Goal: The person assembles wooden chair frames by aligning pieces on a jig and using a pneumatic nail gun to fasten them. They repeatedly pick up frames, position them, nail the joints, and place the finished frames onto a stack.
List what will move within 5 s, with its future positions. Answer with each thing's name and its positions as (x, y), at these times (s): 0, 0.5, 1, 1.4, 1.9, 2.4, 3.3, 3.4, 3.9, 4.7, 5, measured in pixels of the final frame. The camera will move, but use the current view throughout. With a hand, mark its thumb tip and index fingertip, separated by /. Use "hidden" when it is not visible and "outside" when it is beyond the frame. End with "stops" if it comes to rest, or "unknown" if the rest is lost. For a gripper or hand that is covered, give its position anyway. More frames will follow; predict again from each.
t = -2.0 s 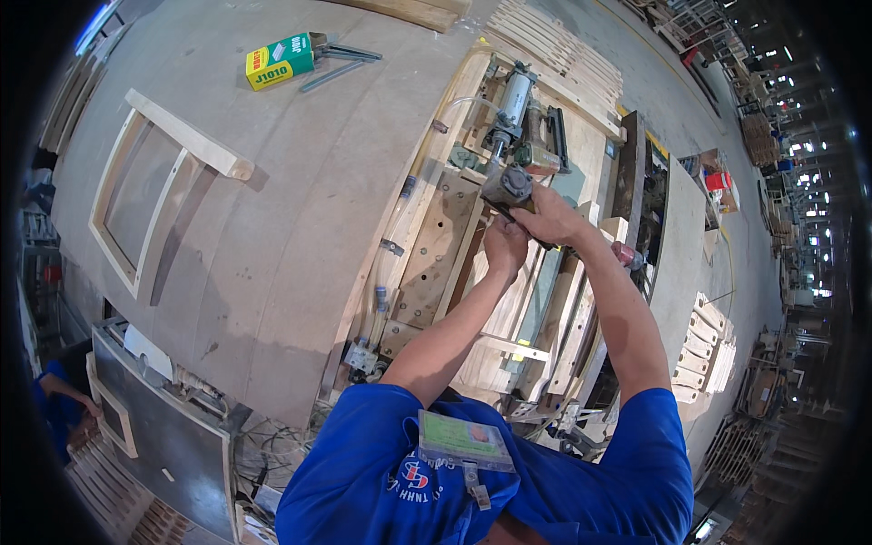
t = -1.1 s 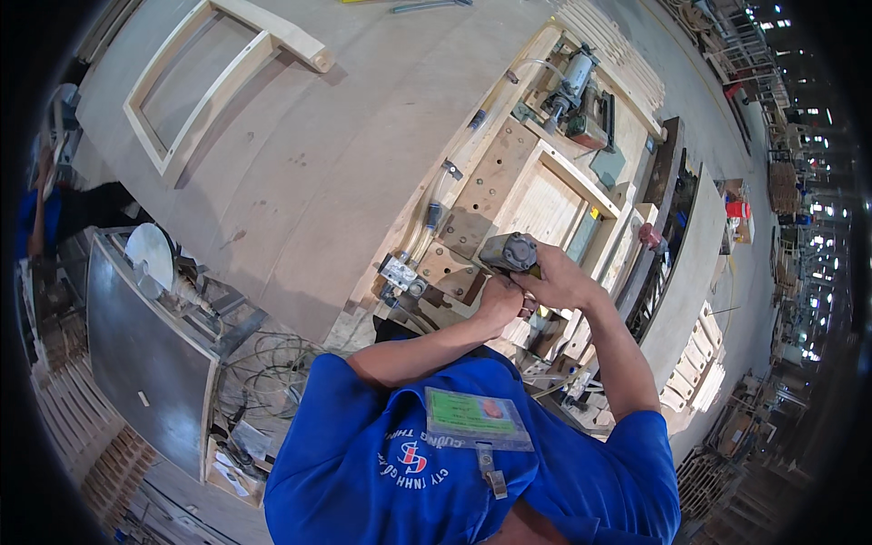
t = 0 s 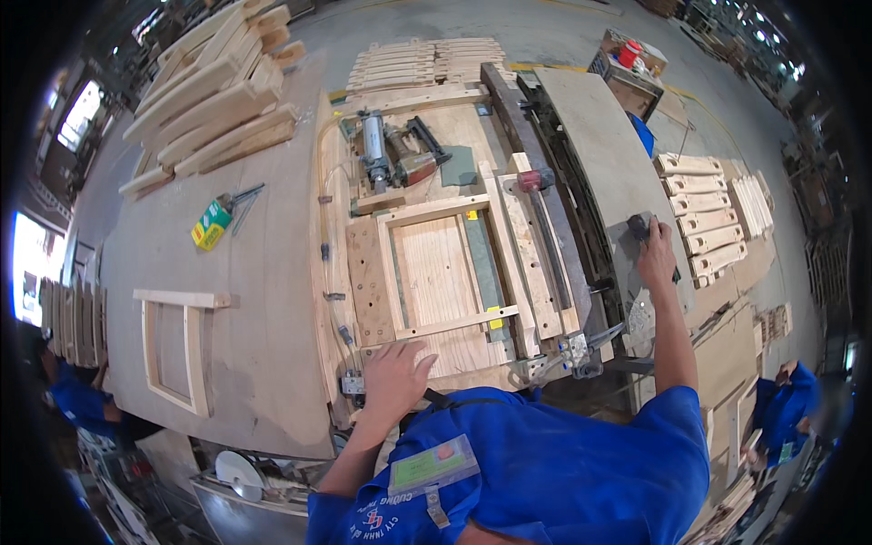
wooden chair frame: (447, 268) (442, 265) (445, 261) (422, 252) (170, 312) (169, 321) hidden hidden hidden hidden (166, 347)
wooden chair frame: hidden hidden hidden hidden hidden hidden (684, 481) (682, 478) (683, 484) (735, 458) (558, 369)
left hand: (433, 357)/(423, 343) (468, 330)/(459, 316) (474, 329)/(470, 308) (473, 327)/(457, 300) (221, 318)/(201, 311) (195, 320)/(178, 317) (317, 313)/(287, 286) (353, 328)/(349, 302) (559, 329)/(563, 316) (606, 343)/(594, 326) (425, 287)/(425, 281)
right hand: (641, 243)/(650, 219) (583, 356)/(578, 358) (560, 323)/(558, 309) (611, 254)/(603, 244) (538, 297)/(535, 289) (543, 323)/(540, 312) (664, 436)/(669, 438) (674, 446)/(679, 452) (677, 450)/(676, 447) (718, 453)/(758, 441) (625, 380)/(665, 325)

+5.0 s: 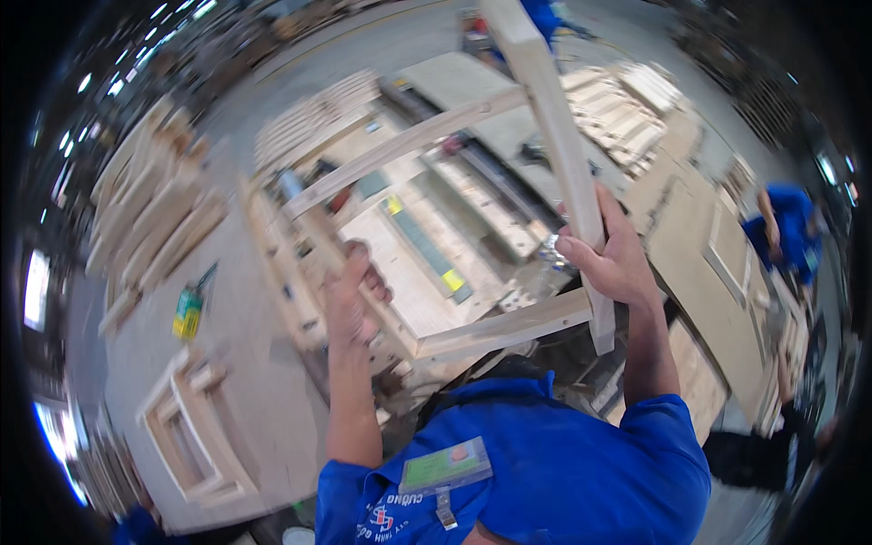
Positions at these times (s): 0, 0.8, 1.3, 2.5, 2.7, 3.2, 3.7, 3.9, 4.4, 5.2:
red-headed mallet: (461, 149) (461, 149) (461, 149) (461, 149) (461, 149) (451, 163) (612, 129) (491, 245) (477, 69) (452, 160)
wooden chair frame: (456, 225) (385, 245) stops
left hand: (359, 253)/(361, 252) (427, 301)/(414, 296) (425, 308)/(413, 303) (432, 269)/(429, 269) stops
right hand: (562, 239)/(575, 182) (436, 224)/(441, 207) (431, 245)/(432, 218) (552, 228)/(562, 200) (529, 210)/(536, 181) (478, 203)/(482, 188) (579, 191)/(557, 192) (529, 300)/(530, 312) (452, 165)/(451, 182) (479, 195)/(489, 190)

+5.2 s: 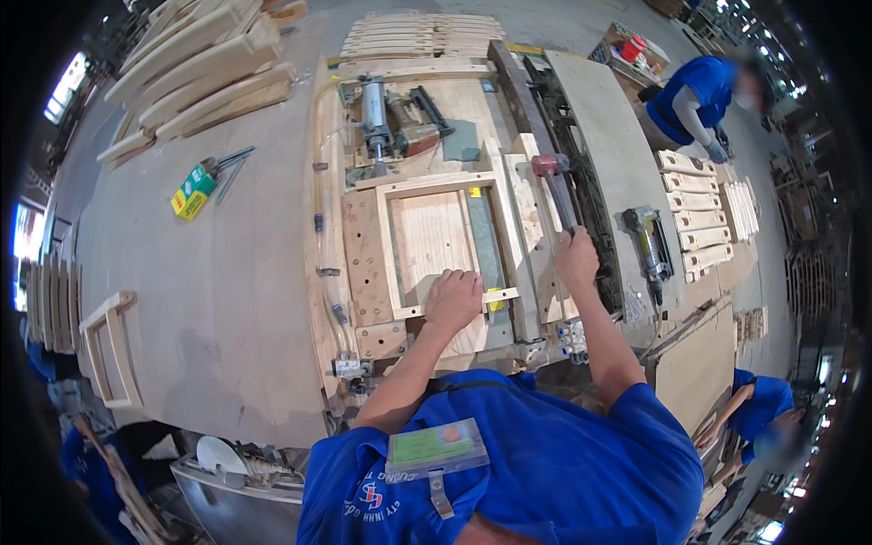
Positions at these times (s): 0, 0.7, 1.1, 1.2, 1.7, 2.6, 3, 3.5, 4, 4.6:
pneumatic nail gun with air hose: (649, 245) (649, 245) (649, 245) (649, 245) (649, 245) (649, 245) (649, 245) (650, 234) (591, 291) (543, 302)
red-headed mallet: (555, 180) (547, 182) (551, 180) (553, 180) (501, 56) (482, 131) (558, 191) stops
left hand: (480, 280)/(474, 280) (474, 281)/(470, 282) (479, 281)/(473, 284) (482, 281)/(475, 284) (482, 281)/(474, 283) (480, 280)/(471, 285) (481, 282)/(473, 285) (481, 280)/(476, 283) (536, 333)/(537, 334) (540, 332)/(529, 336)
right hand: (561, 233)/(571, 232) (616, 250)/(631, 232) (559, 225)/(572, 216) (551, 219)/(563, 214) (476, 168)/(474, 160) (498, 191)/(509, 197) (557, 236)/(568, 230) (639, 247)/(654, 224) (590, 299)/(591, 298) (538, 317)/(550, 304)

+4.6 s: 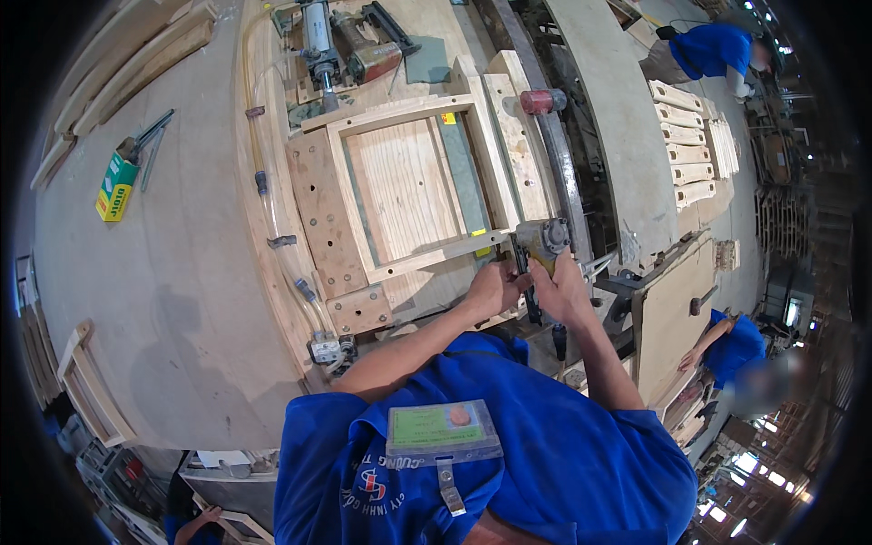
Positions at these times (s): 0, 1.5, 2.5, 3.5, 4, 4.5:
pneumatic nail gun with air hose: (542, 248) (457, 98) (357, 111) (401, 242) (455, 194) (630, 170)
left hand: (533, 276)/(520, 278) (468, 132)/(463, 138) (393, 127)/(400, 130) (440, 243)/(451, 236) (423, 265)/(420, 263) (395, 294)/(394, 288)
right hand: (535, 263)/(545, 247) (455, 114)/(459, 102) (373, 125)/(366, 102) (419, 259)/(393, 240) (470, 207)/(459, 178) (619, 183)/(623, 151)

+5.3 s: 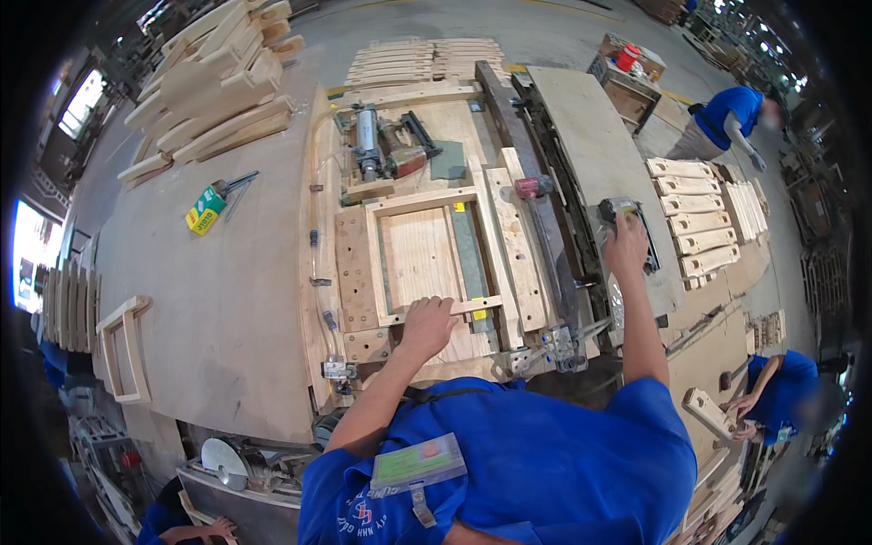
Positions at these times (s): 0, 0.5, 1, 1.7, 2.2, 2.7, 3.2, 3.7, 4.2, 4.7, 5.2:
wooden chair frame: (433, 255) (429, 257) (428, 256) (274, 287) (197, 344) (193, 303) hidden hidden hidden hidden hidden
left hand: (455, 321)/(449, 306) (456, 321)/(446, 307) (461, 319)/(457, 303) (352, 334)/(331, 327) (238, 346)/(221, 343) (239, 300)/(234, 303) (270, 262)/(254, 260) (423, 290)/(405, 271) (513, 328)/(507, 314) (523, 358)/(521, 347) (526, 363)/(523, 352)
right hand: (609, 234)/(614, 211) (545, 354)/(542, 352) (568, 284)/(560, 281) (527, 249)/(520, 244) (451, 270)/(447, 259) (458, 360)/(453, 341) (476, 402)/(482, 388) (536, 412)/(542, 403) (546, 421)/(551, 410) stops

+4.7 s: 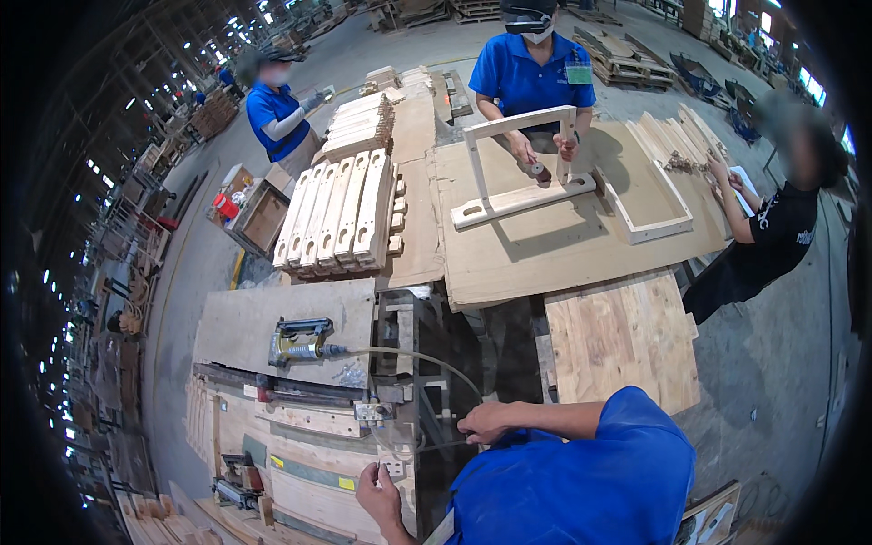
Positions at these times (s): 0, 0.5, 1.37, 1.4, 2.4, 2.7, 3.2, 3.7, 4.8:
wooden chair frame: (522, 166) (522, 166) (522, 166) (522, 166) (522, 166) (522, 166) (561, 267) (550, 288) (322, 401)
left hand: (382, 468)/(375, 465) (391, 464)/(384, 461) (397, 470)/(389, 465) (397, 470)/(389, 466) (407, 469)/(399, 465) (410, 472)/(401, 466) (417, 468)/(406, 462) (425, 473)/(414, 470) (362, 508)/(335, 499)
right hand: (468, 444)/(465, 433) (472, 444)/(470, 432) (472, 451)/(471, 439) (472, 450)/(471, 439) (473, 448)/(469, 435) (457, 398)/(450, 384) (565, 248)/(548, 228) (537, 242)/(534, 235) (329, 350)/(332, 321)

